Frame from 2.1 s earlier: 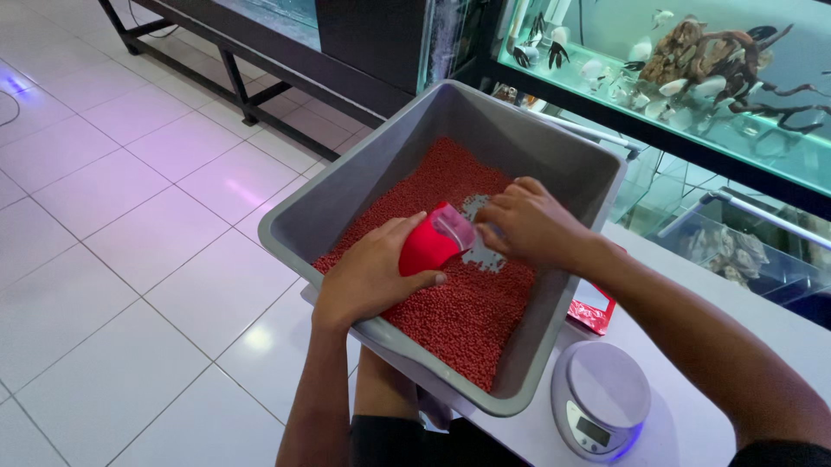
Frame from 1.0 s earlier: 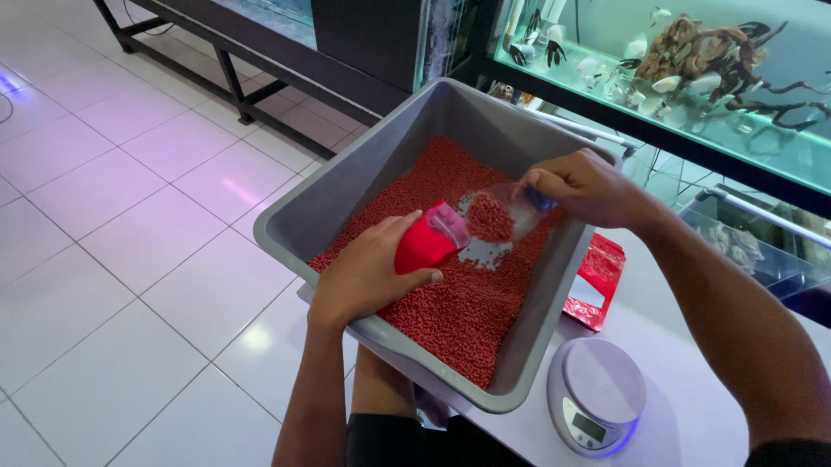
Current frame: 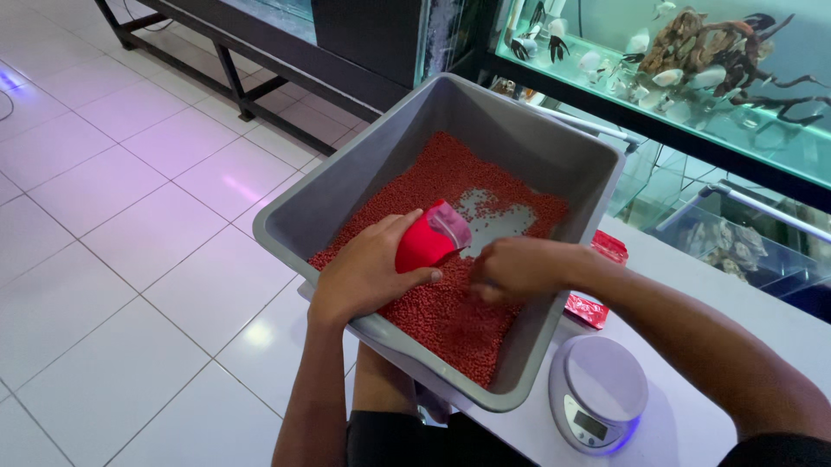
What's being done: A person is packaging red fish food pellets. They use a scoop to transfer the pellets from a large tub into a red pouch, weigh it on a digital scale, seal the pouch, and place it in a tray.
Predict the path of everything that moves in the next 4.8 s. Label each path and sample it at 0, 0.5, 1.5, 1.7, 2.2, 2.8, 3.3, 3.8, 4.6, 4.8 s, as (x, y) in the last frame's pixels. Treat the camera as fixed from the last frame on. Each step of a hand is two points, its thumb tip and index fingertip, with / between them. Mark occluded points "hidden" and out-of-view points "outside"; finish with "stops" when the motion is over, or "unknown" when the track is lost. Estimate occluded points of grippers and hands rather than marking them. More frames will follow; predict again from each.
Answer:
red stand-up pouch: (427, 241) (426, 242) (424, 239) (419, 232) (412, 225) (422, 237) stops
clear plastic bottle scoop with blue cap: (474, 311) (491, 292) (468, 175) (470, 228) (450, 310) (503, 217) (477, 193) (465, 273) (506, 234) (493, 200)
left hand: (437, 277)/(420, 210) (437, 277)/(420, 211) (434, 273)/(418, 210) (429, 258)/(409, 201) (426, 253)/(403, 197) (432, 270)/(413, 206) stops
right hand: (474, 297)/(499, 296) (487, 253)/(508, 280) (496, 166)/(490, 161) (457, 211)/(467, 207) (442, 294)/(476, 301) (517, 166)/(527, 209) (505, 170)/(493, 173) (465, 257)/(475, 255) (515, 184)/(526, 220) (523, 161)/(518, 192)

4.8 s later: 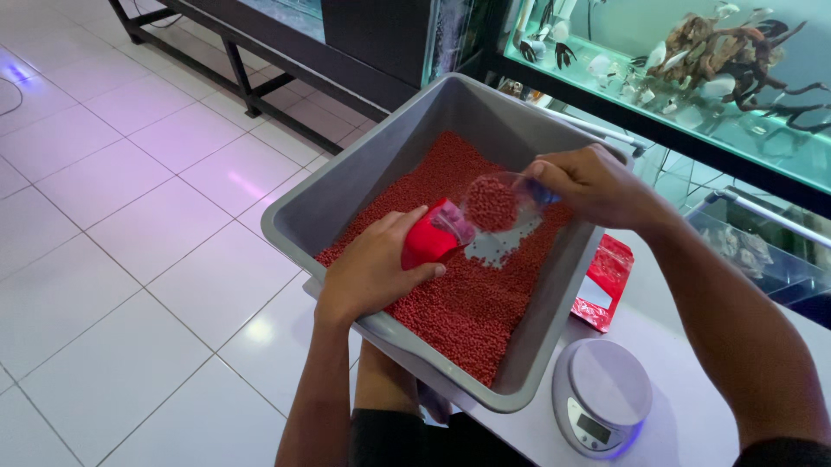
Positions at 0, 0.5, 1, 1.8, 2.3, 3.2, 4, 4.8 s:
red stand-up pouch: (432, 239) (432, 239) (432, 241) (431, 242) (433, 242) (431, 242) (417, 230) (425, 243)
clear plastic bottle scoop with blue cap: (501, 201) (488, 198) (505, 197) (494, 294) (504, 209) (500, 217) (489, 293) (487, 292)
left hand: (439, 273)/(425, 209) (439, 274)/(425, 210) (439, 278)/(426, 212) (441, 275)/(425, 212) (441, 278)/(428, 213) (439, 278)/(425, 214) (438, 241)/(395, 174) (441, 269)/(419, 193)
right hand: (534, 163)/(527, 194) (515, 182)/(510, 176) (522, 177)/(535, 189) (482, 267)/(507, 291) (523, 153)/(531, 192) (525, 211)/(533, 209) (488, 284)/(490, 258) (488, 274)/(484, 253)

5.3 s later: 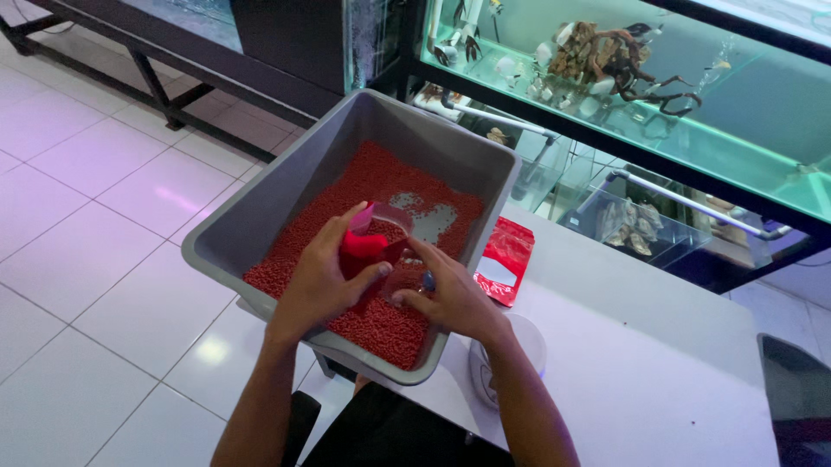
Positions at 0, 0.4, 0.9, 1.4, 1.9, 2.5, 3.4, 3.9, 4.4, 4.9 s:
red stand-up pouch: (371, 252) (453, 264) (536, 284) (618, 358) (623, 416) (623, 420) (619, 390) (551, 341) (532, 342) (532, 342)
left hand: (390, 270)/(366, 204) (479, 289)/(446, 216) (567, 311)/(541, 229) (654, 411)/(613, 308) (599, 386)/(612, 375) (600, 403)/(613, 392) (593, 359)/(615, 352) (523, 319)/(540, 310) (479, 304)/(498, 292) (462, 308)/(478, 304)
right hand: (395, 303)/(405, 240) (437, 311)/(477, 244) (514, 318)/(550, 274) (597, 391)/(636, 348) (634, 430)/(613, 428) (684, 464)/(629, 407) (661, 430)/(623, 379) (602, 366)/(558, 324) (625, 367)/(573, 316) (620, 346)/(571, 315)

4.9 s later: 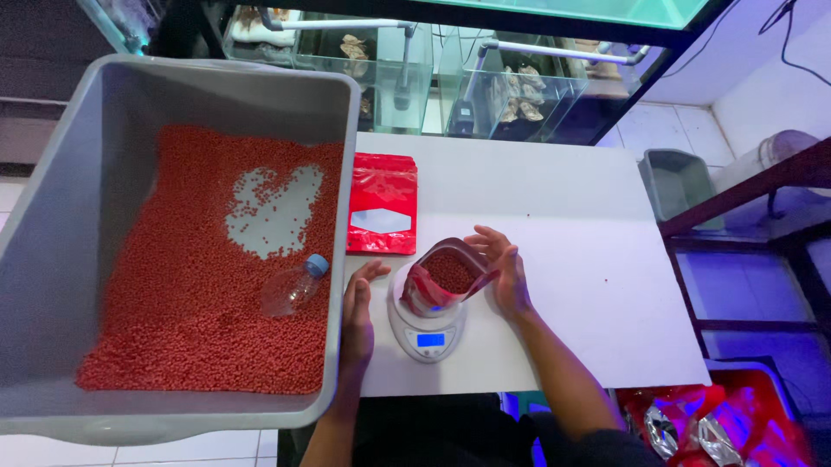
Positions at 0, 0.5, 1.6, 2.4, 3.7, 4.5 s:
red stand-up pouch: (444, 278) (444, 278) (427, 270) (365, 271) (389, 257) (440, 272)
left hand: (359, 278)/(378, 260) (367, 279)/(381, 259) (437, 311)/(415, 277) (372, 301)/(368, 259) (382, 296)/(365, 252) (404, 290)/(411, 257)
right hand: (523, 244)/(474, 227) (503, 259)/(461, 236) (452, 338)/(465, 275) (429, 297)/(459, 235) (424, 310)/(440, 251) (431, 317)/(443, 278)

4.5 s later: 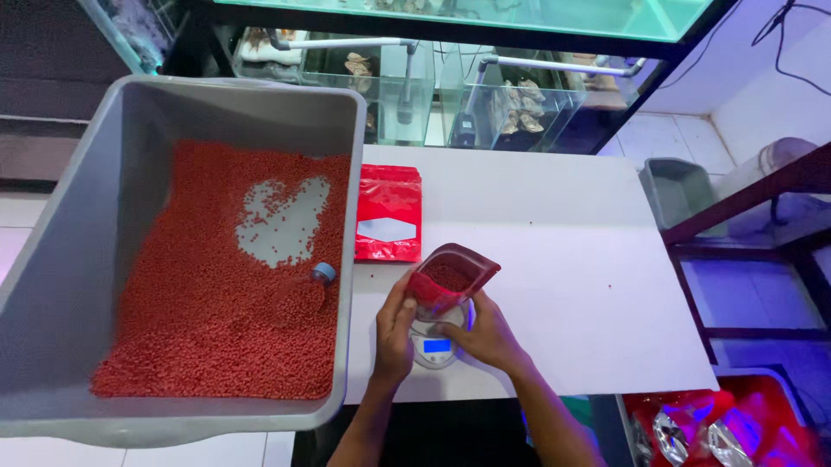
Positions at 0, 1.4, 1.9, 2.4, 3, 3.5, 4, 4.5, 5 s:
red stand-up pouch: (447, 282) (447, 285) (443, 283) (437, 282) (398, 283) (370, 285) (382, 280) (410, 272) (446, 276)
left hand: (412, 299)/(418, 266) (430, 328)/(414, 269) (436, 328)/(415, 268) (439, 322)/(416, 277) (410, 315)/(389, 274) (387, 311)/(377, 271) (381, 310)/(371, 270) (381, 298)/(391, 270) (410, 295)/(416, 262)
right hand: (438, 326)/(449, 287) (472, 303)/(464, 273) (451, 310)/(455, 289) (448, 317)/(455, 295) (449, 336)/(490, 269) (433, 319)/(471, 249) (443, 315)/(473, 252) (430, 320)/(453, 258) (432, 321)/(446, 280)

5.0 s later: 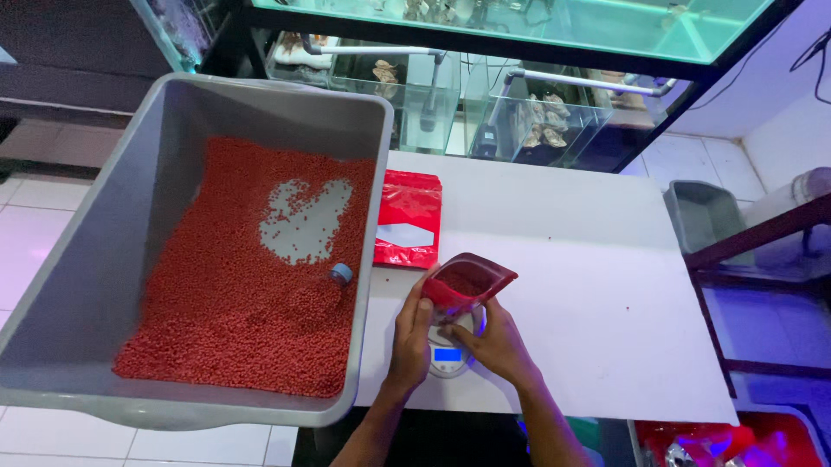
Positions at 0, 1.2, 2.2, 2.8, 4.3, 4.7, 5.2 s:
red stand-up pouch: (464, 284) (459, 284) (457, 283) (424, 280) (397, 274) (409, 274) (435, 274)
left hand: (428, 300)/(435, 268) (417, 307)/(427, 272) (425, 301)/(433, 272) (395, 288)/(407, 268) (389, 299)/(388, 267) (391, 298)/(392, 268) (404, 288)/(418, 270)
right hand: (446, 328)/(463, 288) (500, 306)/(469, 270) (452, 317)/(466, 274) (448, 334)/(466, 278) (457, 303)/(498, 231) (465, 301)/(499, 239) (447, 323)/(471, 265)

